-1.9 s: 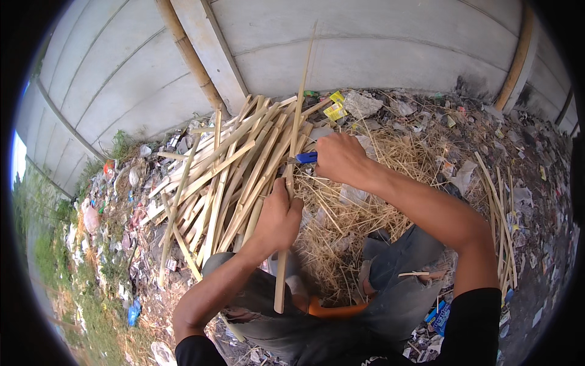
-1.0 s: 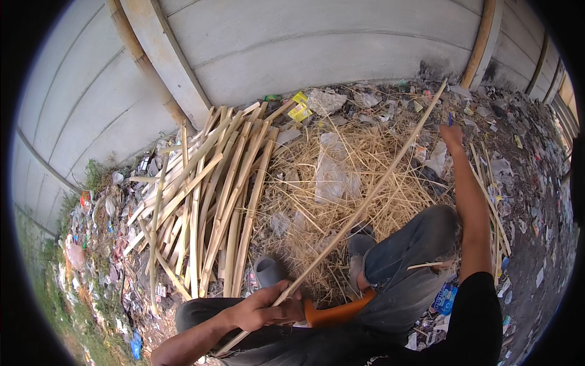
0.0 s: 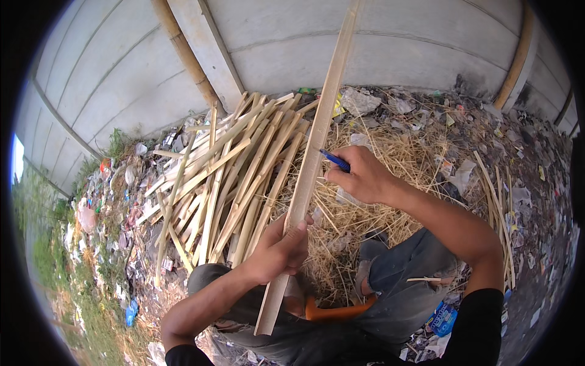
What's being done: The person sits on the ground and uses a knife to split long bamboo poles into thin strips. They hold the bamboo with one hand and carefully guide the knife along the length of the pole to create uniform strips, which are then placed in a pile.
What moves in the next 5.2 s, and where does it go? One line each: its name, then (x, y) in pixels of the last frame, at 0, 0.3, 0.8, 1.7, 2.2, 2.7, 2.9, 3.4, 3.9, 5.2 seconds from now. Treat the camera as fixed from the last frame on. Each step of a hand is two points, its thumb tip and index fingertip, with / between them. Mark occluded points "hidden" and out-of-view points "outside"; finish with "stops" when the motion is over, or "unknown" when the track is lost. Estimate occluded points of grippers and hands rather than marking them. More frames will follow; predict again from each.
long flat bamboo strip: (311, 167) (300, 173) (291, 183) (375, 228) (326, 199) (311, 163) (312, 166) (347, 186) (363, 196) (331, 184)
blue utility knife: (339, 162) (309, 191) (303, 153) (472, 124) (442, 113) (379, 179) (395, 125) (411, 114) (464, 110) (368, 139)
left hand: (304, 223)/(311, 227) (308, 206)/(310, 213) (303, 209)/(304, 211) (313, 300)/(318, 301) (302, 272)/(310, 271) (307, 232)/(311, 221) (300, 236)/(303, 226) (309, 261)/(310, 249) (310, 271)/(312, 261) (311, 242)/(311, 239)
right hand: (324, 175)/(342, 177) (318, 197)/(329, 194) (321, 151)/(327, 150) (464, 131)/(467, 134) (435, 127)/(444, 129) (386, 178)/(392, 175) (394, 123)/(399, 133) (405, 108)/(414, 126) (457, 99)/(457, 119) (355, 136)/(372, 152)

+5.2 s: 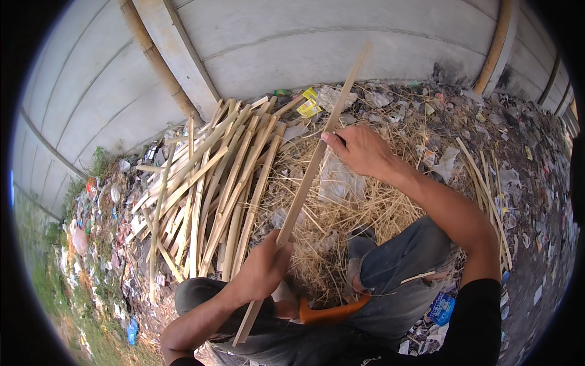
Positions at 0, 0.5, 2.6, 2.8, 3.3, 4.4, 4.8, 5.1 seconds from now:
long flat bamboo strip: (304, 188) (272, 180) (271, 183) (268, 181) (277, 186) (275, 192) (272, 205) (251, 191)
blue utility knife: (339, 138) (289, 175) (284, 192) (278, 194) (283, 200) (284, 201) (289, 190) (307, 158)
left hand: (289, 248)/(290, 244) (279, 226)/(264, 211) (281, 227)/(280, 219) (282, 223)/(278, 218) (285, 229)/(284, 222) (287, 231)/(287, 217) (284, 229)/(285, 218) (267, 217)/(270, 205)
right hand: (325, 136)/(345, 151) (270, 178)/(303, 186) (265, 209)/(295, 207) (264, 218)/(291, 203) (266, 226)/(275, 210) (298, 214)/(300, 208) (300, 201)/(300, 189) (302, 158)/(293, 153)

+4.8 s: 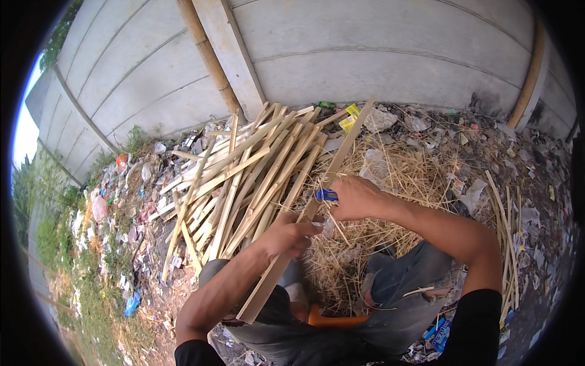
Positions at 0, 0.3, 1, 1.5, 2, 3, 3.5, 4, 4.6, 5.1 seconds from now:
long flat bamboo strip: (313, 206) (296, 190) (299, 190) (309, 188) (309, 187) (304, 180) (303, 145) (298, 148) (281, 152) (253, 157)
blue utility knife: (328, 196) (351, 168) (355, 165) (330, 177) (321, 198) (350, 158) (327, 165) (323, 164) (325, 164) (344, 155)
left hand: (320, 230)/(322, 220) (307, 216)/(310, 206) (307, 215)/(311, 205) (320, 218)/(319, 207) (320, 220)/(316, 216) (301, 196)/(308, 207) (300, 182)/(305, 186) (294, 181)/(302, 188) (277, 168)/(286, 179) (243, 173)/(264, 181)
right hand: (337, 208)/(338, 197) (346, 168)/(339, 162) (352, 160)/(340, 155) (328, 179)/(341, 190) (312, 201)/(328, 208) (325, 183)/(344, 172) (304, 177)/(311, 187) (301, 175)/(309, 188) (302, 178)/(305, 186) (324, 184)/(328, 152)

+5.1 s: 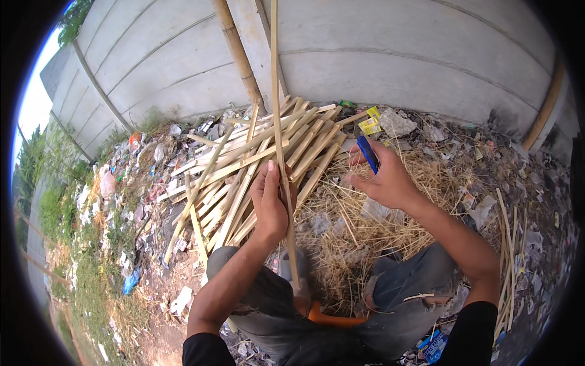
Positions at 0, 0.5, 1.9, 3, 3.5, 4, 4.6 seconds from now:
long flat bamboo strip: (279, 146) (235, 145) (347, 108) (380, 114) (362, 107) (384, 106) (387, 103)
blue utility knife: (368, 155) (326, 212) hidden hidden hidden hidden hidden
long dark machete: hidden hidden (480, 302) (536, 232) (390, 204) (400, 204) (389, 212)
left hand: (267, 161)/(287, 172) (254, 165)/(269, 168) (363, 153)/(362, 143) (369, 42)/(375, 74) (353, 54)/(359, 86) (389, 54)/(383, 84) (393, 55)/(385, 80)
right hand: (345, 181)/(352, 150) (315, 227)/(322, 214) (464, 329)/(474, 331) (521, 263)/(514, 262) (385, 245)/(387, 248) (393, 247)/(393, 253) (382, 259)/(380, 263)

